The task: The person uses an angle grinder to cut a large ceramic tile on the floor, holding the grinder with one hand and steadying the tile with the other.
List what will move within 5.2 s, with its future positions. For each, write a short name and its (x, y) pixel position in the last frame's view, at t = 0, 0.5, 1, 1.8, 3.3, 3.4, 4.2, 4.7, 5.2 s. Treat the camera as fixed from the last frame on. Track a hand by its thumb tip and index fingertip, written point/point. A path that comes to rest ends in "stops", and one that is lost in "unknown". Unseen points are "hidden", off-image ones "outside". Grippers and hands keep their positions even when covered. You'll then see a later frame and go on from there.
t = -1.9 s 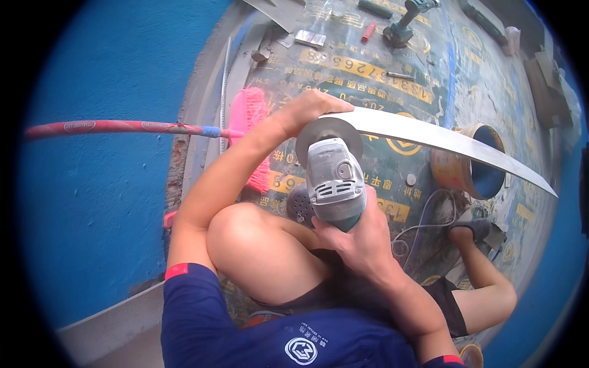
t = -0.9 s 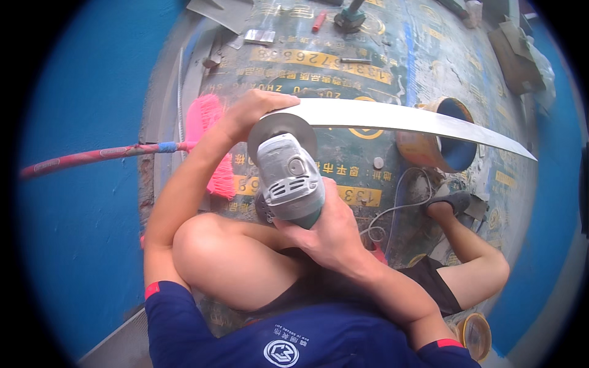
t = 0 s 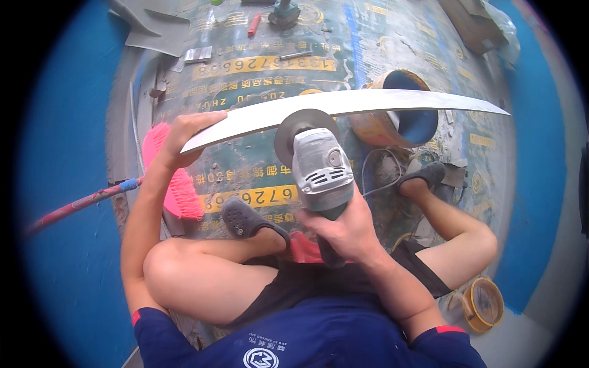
green and silver angle grinder: (325, 189) (390, 173) (437, 206) (433, 210) (400, 191) (392, 180) (436, 201) (452, 217) (455, 221)
long grey ceramic tile: (342, 102) (349, 104) (361, 115) (358, 110) (357, 114) (355, 110) (381, 118) (380, 100) (375, 86)
left hand: (215, 133)/(225, 115) (216, 132)/(225, 115) (201, 119)/(214, 99) (190, 98)/(177, 92) (205, 114)/(209, 125) (214, 120)/(220, 130) (367, 109)/(342, 87) (360, 81)/(331, 74) (290, 80)/(266, 68)
right hand: (302, 212)/(322, 180) (370, 188)/(376, 173) (433, 205)/(431, 192) (431, 216)/(428, 203) (394, 208)/(390, 189) (380, 196)/(380, 178) (429, 213)/(423, 195) (445, 229)/(441, 210) (447, 231)/(447, 215)

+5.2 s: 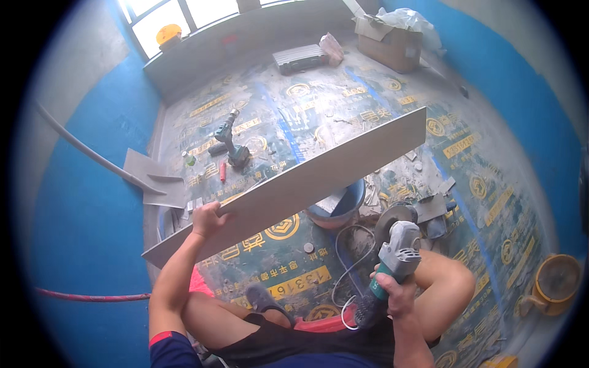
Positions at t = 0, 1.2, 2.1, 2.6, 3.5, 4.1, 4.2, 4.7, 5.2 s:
green and silver angle grinder: (392, 262) (391, 271) (295, 176) (297, 176) (202, 264) (185, 264) (186, 263) (189, 261) (193, 262)
long grey ceramic tile: (294, 188) (305, 196) (274, 211) (255, 220) (248, 213) (226, 225) (221, 227) (217, 230) (215, 232)
left hand: (232, 216)/(216, 213) (285, 200)/(283, 198) (234, 232)/(235, 228) (173, 256)/(156, 233) (203, 252)/(198, 245) (200, 250)/(197, 245) (199, 251)/(196, 245) (197, 253)/(193, 250) (198, 254)/(193, 251)
right hand: (379, 276)/(385, 260) (373, 286)/(382, 265) (285, 197)/(288, 186) (290, 189)/(291, 175) (202, 284)/(208, 266) (179, 277)/(196, 267) (180, 278)/(198, 268) (183, 276)/(200, 265) (188, 279)/(203, 266)

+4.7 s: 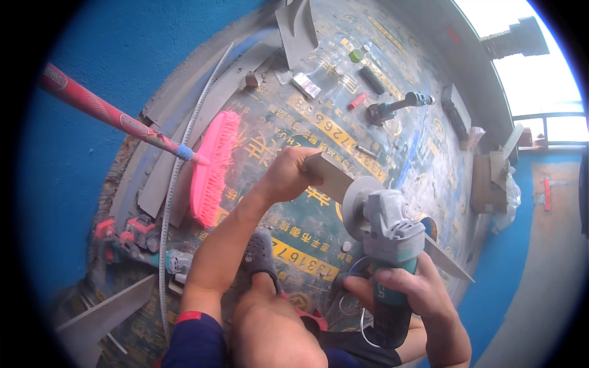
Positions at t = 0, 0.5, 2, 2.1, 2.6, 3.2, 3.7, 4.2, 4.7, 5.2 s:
green and silver angle grinder: (393, 251) (391, 255) (383, 245) (383, 247) (368, 233) (385, 241) (354, 225) (365, 238) (335, 228) (370, 246)
long grey ceramic tile: (429, 247) (428, 248) (422, 241) (422, 241) (417, 235) (427, 244) (401, 220) (405, 224) (400, 220) (400, 222)
left hand: (321, 180)/(323, 173) (321, 183)/(322, 175) (325, 176)/(322, 176) (324, 175)/(320, 176) (330, 174)/(327, 172) (328, 176)/(329, 174) (330, 170)/(334, 164) (323, 173)/(329, 167) (319, 171)/(326, 166) (306, 175)/(318, 161)
right hand: (383, 272)/(374, 249) (381, 278)/(374, 253) (369, 272)/(364, 242) (368, 272)/(363, 242) (352, 260)/(350, 234) (369, 264)/(365, 238) (325, 252)/(341, 220) (338, 261)/(349, 233) (312, 250)/(337, 225) (348, 261)/(363, 242)

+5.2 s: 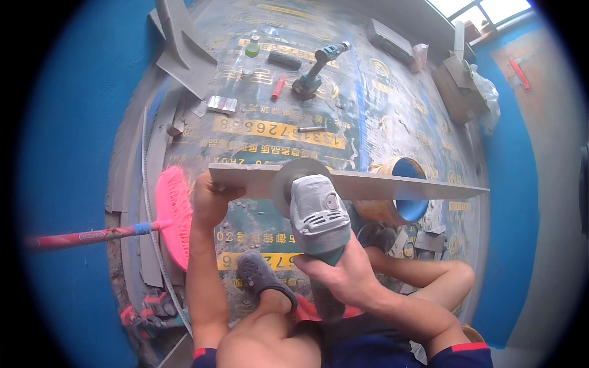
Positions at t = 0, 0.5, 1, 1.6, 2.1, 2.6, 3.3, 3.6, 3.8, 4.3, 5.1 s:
green and silver angle grinder: (321, 232) (358, 231) (383, 229) (420, 224) (457, 200) (443, 190) (442, 178) (451, 196) (436, 218) (403, 217) (436, 210)
long grey ceramic tile: (359, 186) (371, 186) (330, 189) (355, 192) (362, 189) (365, 186) (386, 181) (390, 181) (389, 182) (404, 183) (399, 182)
left hand: (243, 191)/(244, 174) (235, 191)/(234, 176) (220, 192)/(216, 171) (205, 192)/(200, 171) (192, 174)/(197, 179) (196, 183)/(190, 178) (360, 185)/(358, 167) (355, 179)/(357, 165) (361, 177)/(362, 163) (361, 175)/(366, 163) (356, 174)/(362, 161)
right hand: (299, 260)/(318, 229) (339, 253)/(349, 228) (366, 247)/(371, 226) (409, 235)/(405, 226) (455, 208)/(449, 187) (437, 197)/(434, 182) (438, 187)/(435, 172) (445, 205)/(442, 191) (431, 230)/(429, 217) (398, 233)/(402, 219) (433, 219)/(430, 211)

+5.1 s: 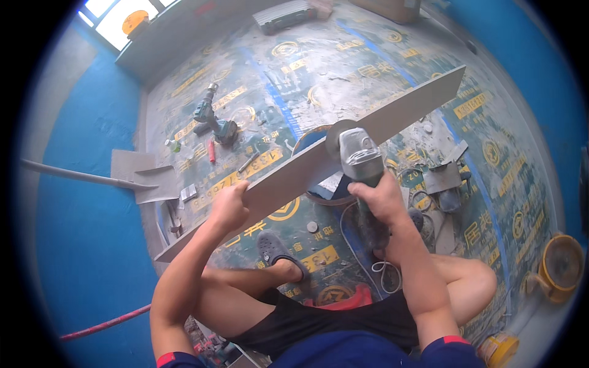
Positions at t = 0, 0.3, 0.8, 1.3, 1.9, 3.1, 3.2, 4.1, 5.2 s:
green and silver angle grinder: (362, 169) (397, 154) (439, 208) (429, 234) (318, 213) (382, 171) (389, 166) (412, 152) (557, 214)
long grey ceramic tile: (308, 167) (317, 164) (312, 154) (291, 172) (272, 191) (307, 177) (309, 175) (315, 170) (303, 168)
left hand: (239, 204)/(246, 186) (239, 203)/(244, 189) (285, 159)/(275, 151) (256, 185)/(248, 174) (236, 204)/(228, 200) (233, 214)/(225, 213) (232, 213)/(225, 212) (229, 211)/(226, 209) (232, 199)/(229, 197)
right hand: (353, 187)/(361, 173) (387, 161)/(388, 158) (435, 215)/(431, 204) (420, 244)/(419, 231) (308, 238)/(323, 212) (370, 188)/(375, 178) (377, 183)/(380, 175) (402, 165)/(406, 163) (544, 226)/(550, 213)

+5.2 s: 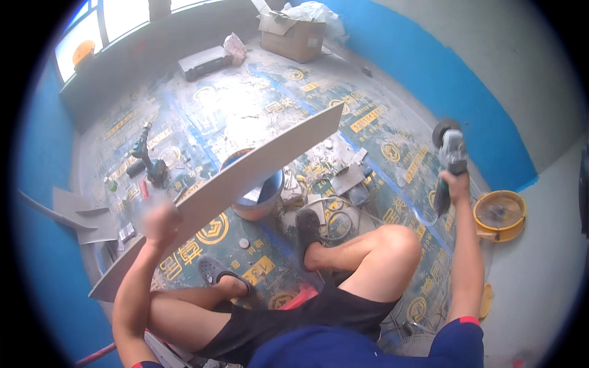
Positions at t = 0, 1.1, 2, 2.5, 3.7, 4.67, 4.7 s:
green and silver angle grinder: (452, 161) (317, 162) (347, 139) (362, 134) (371, 137) stops
long grey ceramic tile: (230, 184) (248, 187) (251, 185) (254, 184) (258, 192) (267, 187) (267, 187)
left hand: (173, 218)/(171, 216) (166, 236)/(165, 234) (160, 240)/(161, 237) (163, 240)/(164, 236) (171, 254)/(172, 250) (170, 250)/(172, 244) (171, 250)/(172, 244)
right hand: (443, 173)/(446, 164) (316, 175)/(318, 162) (344, 148)/(342, 143) (357, 136)/(356, 134) (367, 140)/(367, 139) stops

